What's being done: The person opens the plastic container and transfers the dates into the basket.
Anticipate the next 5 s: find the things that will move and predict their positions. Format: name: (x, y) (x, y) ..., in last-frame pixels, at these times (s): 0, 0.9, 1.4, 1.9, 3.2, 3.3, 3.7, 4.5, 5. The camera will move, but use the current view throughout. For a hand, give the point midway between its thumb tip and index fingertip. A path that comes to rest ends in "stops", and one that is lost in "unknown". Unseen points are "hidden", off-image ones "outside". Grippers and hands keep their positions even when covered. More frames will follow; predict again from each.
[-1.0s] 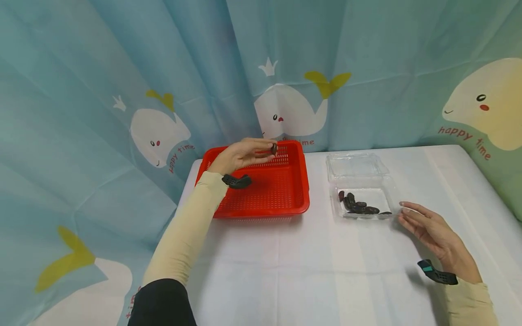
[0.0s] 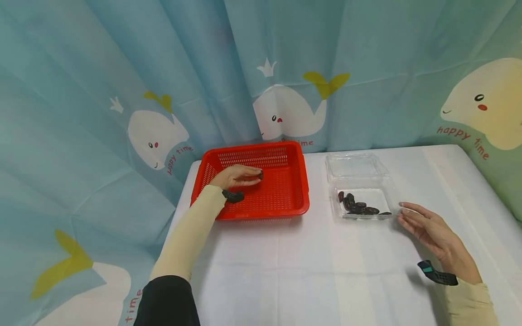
dark brown date: (261, 176) (285, 185) stops
left hand: (257, 170) (286, 180) (290, 182) (290, 178) (331, 179) (336, 181) (354, 190) (359, 193) (363, 195)

